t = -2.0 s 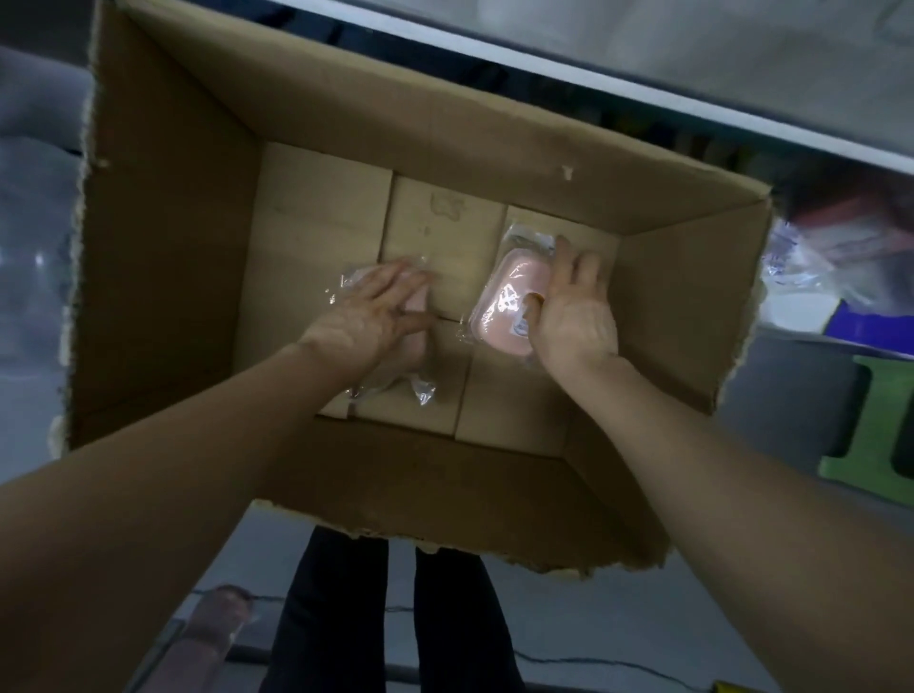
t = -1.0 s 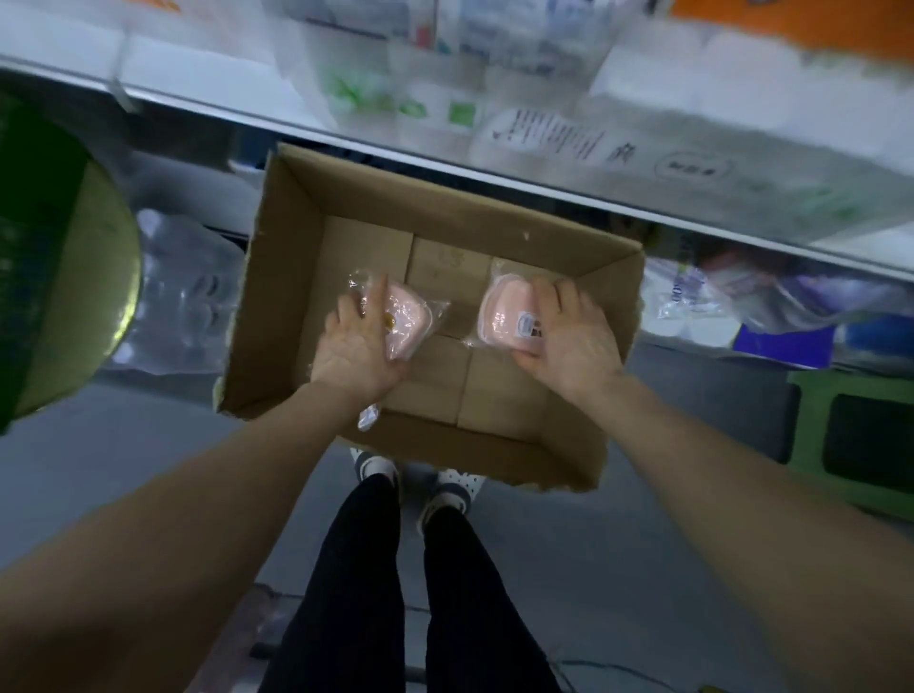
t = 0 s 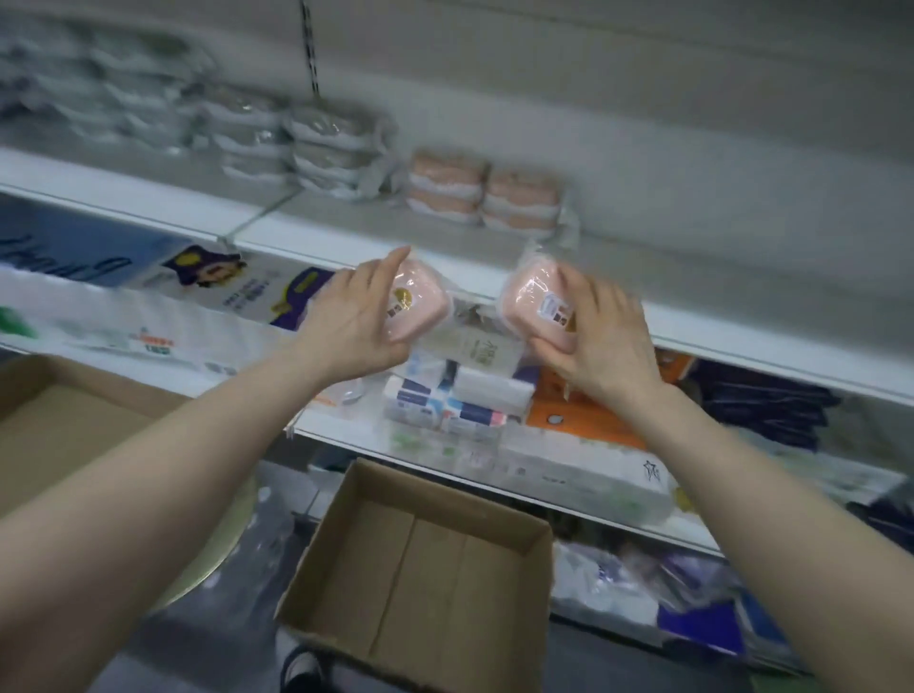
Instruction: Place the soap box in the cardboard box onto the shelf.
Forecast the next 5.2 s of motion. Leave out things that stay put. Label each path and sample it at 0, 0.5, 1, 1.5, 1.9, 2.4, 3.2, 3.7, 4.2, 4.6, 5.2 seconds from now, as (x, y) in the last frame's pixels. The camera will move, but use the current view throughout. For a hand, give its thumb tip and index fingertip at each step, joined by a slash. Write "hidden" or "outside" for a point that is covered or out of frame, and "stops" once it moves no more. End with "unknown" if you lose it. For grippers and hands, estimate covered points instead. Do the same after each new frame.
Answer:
pink soap box in clear wrap: (408, 300) (448, 149) (465, 147) (466, 150) (463, 149) (468, 153) (466, 146) (472, 151) stops
pink soap box in clear wrap: (543, 303) (566, 204) (533, 144) (531, 155) (535, 162) (537, 161) (531, 154) stops
left hand: (405, 339)/(395, 251) (430, 171)/(454, 91) (439, 148)/(462, 102) (444, 161)/(448, 118) (444, 170)/(441, 113) (447, 190)/(446, 126) (440, 190)/(468, 142) (454, 180)/(478, 147) (394, 200)/(415, 165) (258, 175)/(271, 140) (204, 147)/(201, 80)
right hand: (535, 336)/(564, 271) (553, 233)/(586, 178) (530, 169)/(538, 119) (532, 162)/(543, 149) (520, 208)/(535, 150) (522, 211)/(542, 147) (507, 212)/(535, 145) (512, 234)/(530, 156) (477, 200)/(491, 137) (353, 187)/(363, 129) (315, 160)/(330, 99)

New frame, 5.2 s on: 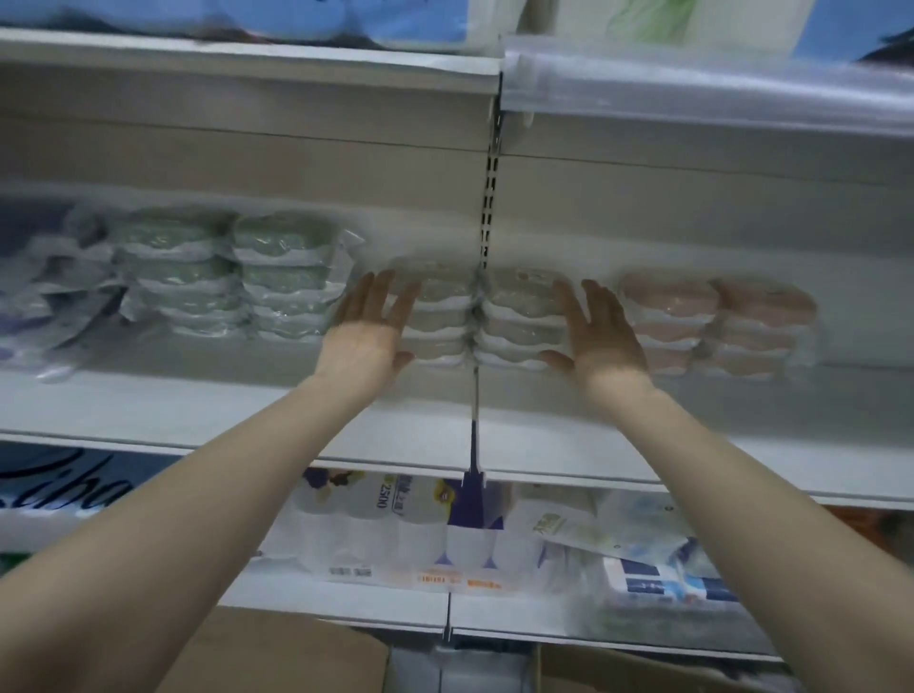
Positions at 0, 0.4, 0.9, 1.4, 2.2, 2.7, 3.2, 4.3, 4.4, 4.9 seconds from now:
left hand: (408, 352)/(410, 280) (422, 336)/(407, 262) (437, 342)/(440, 266) (453, 349)/(465, 263) (431, 343)/(458, 272) (296, 329)/(277, 257) (172, 299)/(128, 216) (176, 284)/(150, 213) (181, 284)/(154, 210) (135, 319)/(130, 242)
right hand: (545, 348)/(565, 282) (518, 324)/(529, 266) (524, 326)/(561, 272) (528, 343)/(547, 274) (518, 324)/(537, 275) (384, 315)/(393, 263) (282, 306)/(278, 226) (293, 314)/(284, 234) (295, 314)/(284, 232) (248, 312)/(244, 238)

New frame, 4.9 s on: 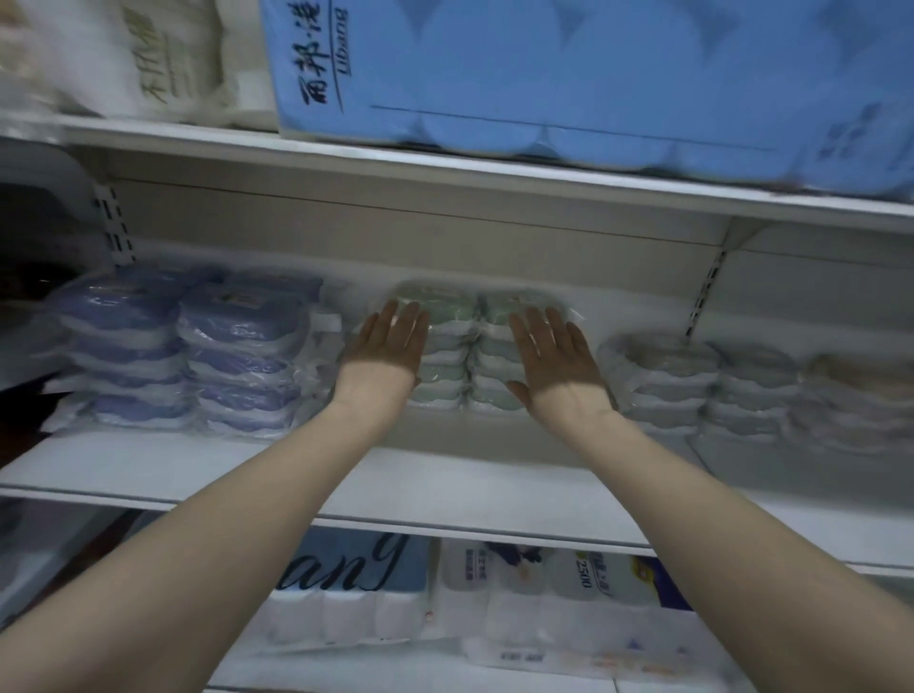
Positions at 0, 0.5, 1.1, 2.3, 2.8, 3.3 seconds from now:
left hand: (401, 394)/(409, 320) (323, 453)/(336, 384) (133, 426)/(110, 315) (155, 266)/(156, 262) (132, 267)/(138, 252) (143, 385)/(139, 295)
right hand: (516, 390)/(523, 320) (473, 428)/(475, 349) (278, 436)/(255, 334) (197, 276)/(275, 274) (198, 278)/(257, 277) (196, 366)/(231, 299)

